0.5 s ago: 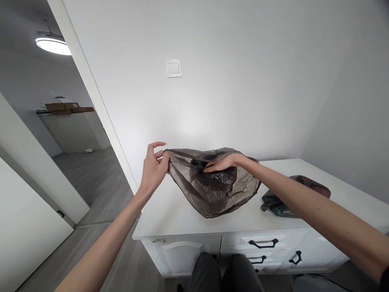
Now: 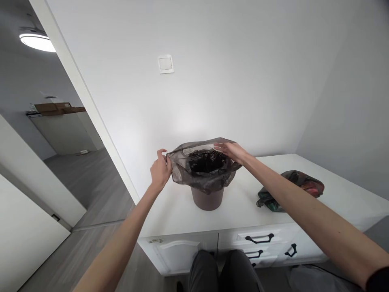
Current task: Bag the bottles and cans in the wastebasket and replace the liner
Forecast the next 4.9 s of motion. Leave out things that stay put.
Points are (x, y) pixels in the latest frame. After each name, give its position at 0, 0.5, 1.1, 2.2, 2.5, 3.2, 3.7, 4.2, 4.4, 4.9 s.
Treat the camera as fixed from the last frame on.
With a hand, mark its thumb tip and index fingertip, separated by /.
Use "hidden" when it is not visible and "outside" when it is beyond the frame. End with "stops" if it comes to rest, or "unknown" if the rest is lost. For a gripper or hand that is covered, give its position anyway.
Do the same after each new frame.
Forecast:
new translucent dark bin liner: (204, 165) (209, 170) (208, 176) (249, 156) (254, 154) stops
small brown wastebasket: (207, 185) (207, 185) (207, 185) (249, 160) (254, 157) stops
left hand: (168, 157)/(166, 152) (183, 176)/(182, 173) (189, 213)/(192, 209) (176, 211)/(175, 203) stops
right hand: (220, 141)/(216, 142) (226, 168)/(227, 173) (238, 207)/(231, 200) (249, 153)/(253, 150) (245, 169)/(246, 157) (220, 203)/(221, 193) stops

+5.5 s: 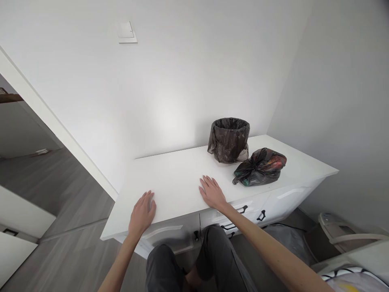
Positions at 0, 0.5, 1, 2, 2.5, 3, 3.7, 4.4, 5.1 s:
used dark plastic trash bag: (261, 168) (261, 168) (261, 168) (261, 168) (243, 170) (192, 174) (192, 168) (181, 169) (184, 170)
left hand: (154, 201)/(154, 193) (153, 200)/(154, 192) (153, 202)/(155, 194) (154, 201)/(153, 192) (154, 200)/(154, 192) (153, 202)/(154, 194) (185, 174)/(186, 171) (156, 176)/(147, 173) (174, 175)/(181, 171)
right hand: (200, 187)/(200, 179) (200, 186)/(200, 178) (201, 188)/(200, 180) (253, 172)/(253, 165) (232, 180)/(235, 178) (195, 189)/(198, 181) (192, 180)/(195, 179) (203, 175)/(209, 171) (197, 180)/(198, 183)

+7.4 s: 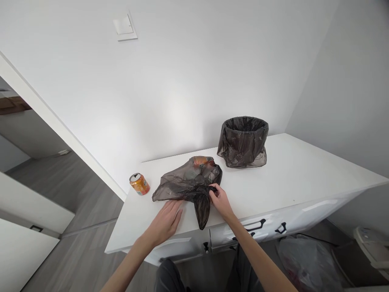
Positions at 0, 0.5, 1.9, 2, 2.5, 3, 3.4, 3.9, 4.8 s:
used dark plastic trash bag: (191, 184) (191, 182) (190, 192) (190, 192) (191, 196) (190, 196) (191, 194) (192, 192) (195, 191)
clear bottle with teal cap: hidden hidden (178, 193) (177, 193) (133, 212) (128, 201) (124, 191) stops
orange soda can: (201, 161) (201, 161) (201, 161) (201, 161) (201, 161) (201, 161) (201, 161) (201, 161) (172, 207)
left hand: (182, 214)/(188, 204) (184, 187)/(187, 183) (179, 196)/(179, 194) (179, 195)/(180, 192) (115, 220)/(110, 212) unknown

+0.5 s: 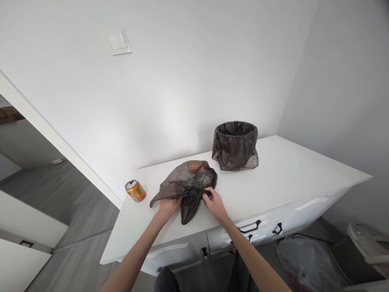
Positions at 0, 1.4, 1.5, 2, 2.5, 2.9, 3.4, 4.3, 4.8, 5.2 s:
used dark plastic trash bag: (187, 187) (186, 197) (186, 197) (186, 201) (186, 201) (187, 199) (188, 196) (191, 195) (186, 200) (187, 199)
clear bottle with teal cap: hidden (174, 198) (173, 198) (129, 219) (124, 208) (120, 198) stops
orange soda can: (195, 166) (195, 166) (195, 166) (195, 166) (195, 166) (195, 166) (195, 166) (167, 212) (107, 232) (112, 227)
left hand: (180, 192)/(183, 188) (175, 201)/(176, 199) (175, 200)/(177, 197) (110, 227)/(106, 220) unknown

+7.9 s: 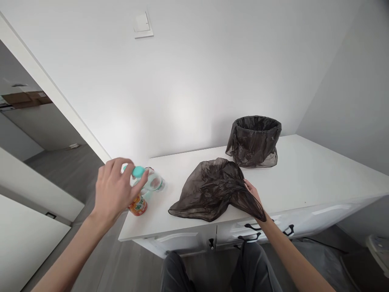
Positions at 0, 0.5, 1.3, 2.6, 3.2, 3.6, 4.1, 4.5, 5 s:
used dark plastic trash bag: (213, 190) (212, 190) (210, 191) (210, 200) (215, 204) (208, 195) (217, 192) (231, 211) (208, 207)
clear bottle with teal cap: (150, 179) (163, 161) (158, 162) stops
left hand: (144, 174)/(139, 172) (166, 148)/(157, 149) (168, 153)/(165, 148) (184, 201)/(190, 188) (176, 225)/(189, 219) (180, 179)/(178, 167) (209, 184)/(209, 173) (227, 221)/(234, 211) (194, 232)/(200, 223)
right hand: (239, 182)/(237, 185) (237, 182)/(235, 186) (235, 183)/(233, 187) (232, 196)/(232, 183) (262, 213)/(250, 205) (248, 197)/(247, 194) (256, 203)/(260, 209) (256, 233)/(247, 212) (198, 182)/(198, 185)

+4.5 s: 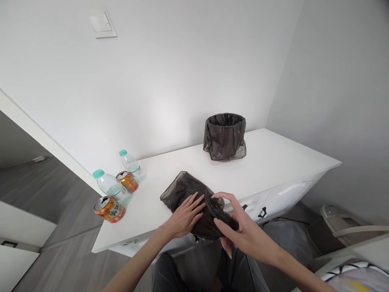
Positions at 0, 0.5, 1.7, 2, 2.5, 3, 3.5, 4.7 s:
used dark plastic trash bag: (198, 204) (181, 205) (183, 197) (182, 198) (230, 183) (242, 175) (255, 171) (255, 171)
left hand: (200, 215)/(207, 205) (171, 231)/(176, 222) (180, 205)/(185, 194) (177, 203)/(180, 191) (174, 198)/(174, 187) (174, 199)/(173, 189) (174, 199)/(173, 189) (173, 202)/(173, 192)
right hand: (217, 220)/(213, 203) (174, 182)/(175, 186) (179, 200)/(175, 191) (186, 200)/(183, 189) (237, 182)/(231, 172) (233, 180)/(233, 171) (229, 184)/(230, 171) unknown

